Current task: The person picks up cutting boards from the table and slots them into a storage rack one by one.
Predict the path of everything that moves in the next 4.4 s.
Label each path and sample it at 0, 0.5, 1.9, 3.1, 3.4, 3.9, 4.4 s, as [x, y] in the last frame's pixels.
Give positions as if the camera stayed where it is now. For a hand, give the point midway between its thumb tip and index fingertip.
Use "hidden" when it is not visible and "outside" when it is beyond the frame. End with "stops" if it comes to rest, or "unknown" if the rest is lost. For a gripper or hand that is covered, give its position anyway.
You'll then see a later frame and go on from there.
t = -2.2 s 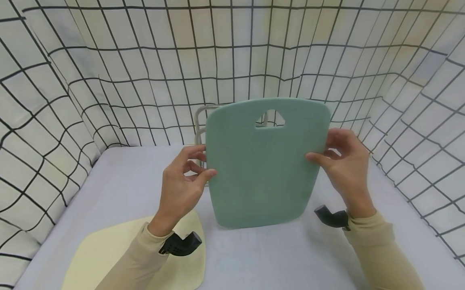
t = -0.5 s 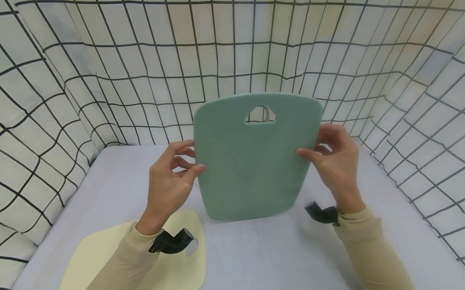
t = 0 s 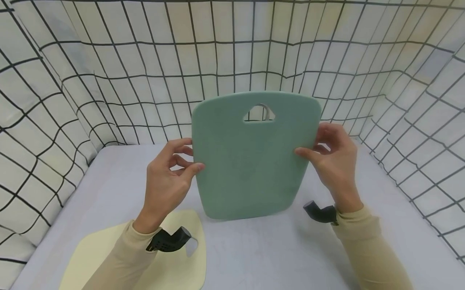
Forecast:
green plastic cutting board: [254, 156] [251, 156] [241, 152] [240, 152] [241, 152] [237, 153] [232, 153]
left hand: [191, 154] [189, 154] [178, 149] [178, 149] [179, 150] [174, 150] [169, 148]
right hand: [296, 137] [294, 138] [284, 137] [285, 137] [286, 138] [283, 139] [277, 141]

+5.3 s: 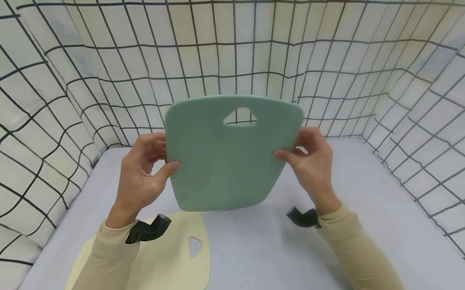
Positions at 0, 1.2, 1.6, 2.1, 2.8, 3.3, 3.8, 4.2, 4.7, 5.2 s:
green plastic cutting board: [229, 154] [209, 147] [204, 144] [199, 144] [194, 144] [190, 144] [185, 143] [181, 142] [175, 143] [169, 141]
left hand: [166, 151] [143, 144] [138, 142] [135, 141] [129, 140] [126, 140] [120, 138] [117, 138] [109, 137] [102, 136]
right hand: [274, 141] [256, 136] [251, 135] [247, 134] [241, 132] [238, 131] [234, 130] [231, 129] [225, 130] [220, 128]

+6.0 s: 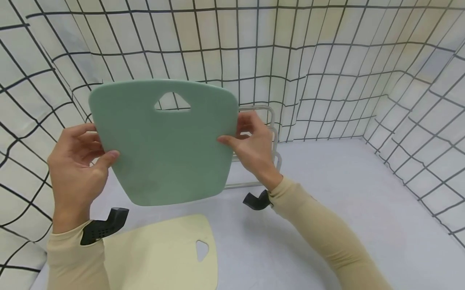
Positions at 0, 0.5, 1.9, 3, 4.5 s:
green plastic cutting board: [168, 143] [163, 141] [153, 138] [147, 137] [135, 135]
left hand: [101, 138] [95, 137] [84, 134] [79, 135] [61, 132]
right hand: [218, 128] [214, 127] [205, 124] [199, 121] [189, 120]

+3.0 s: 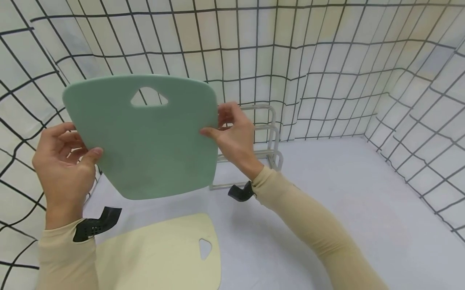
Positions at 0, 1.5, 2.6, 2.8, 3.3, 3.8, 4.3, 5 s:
green plastic cutting board: [150, 137] [137, 135] [130, 131] [130, 130] [130, 129] [129, 128] stops
left hand: [83, 135] [66, 133] [57, 131] [57, 130] [57, 128] [57, 126] [57, 126] [58, 122]
right hand: [200, 121] [190, 120] [183, 115] [184, 114] [183, 112] stops

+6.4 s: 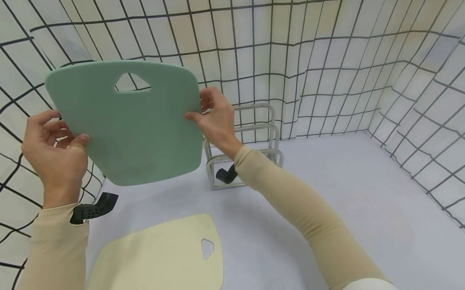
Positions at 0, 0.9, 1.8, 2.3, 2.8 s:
green plastic cutting board: [133, 122] [136, 118] [144, 111] [152, 109] [161, 106]
left hand: [66, 123] [70, 117] [81, 109] [90, 107] [100, 103]
right hand: [183, 107] [186, 103] [193, 98] [199, 95] [206, 93]

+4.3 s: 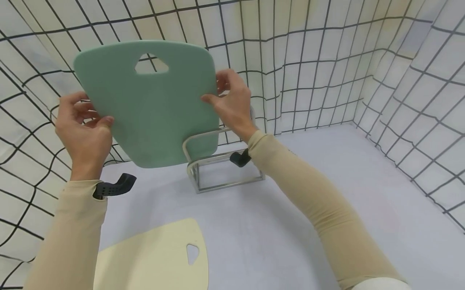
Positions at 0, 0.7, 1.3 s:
green plastic cutting board: [155, 104] [165, 100] [171, 100]
left hand: [93, 105] [103, 100] [109, 100]
right hand: [200, 88] [209, 84] [214, 82]

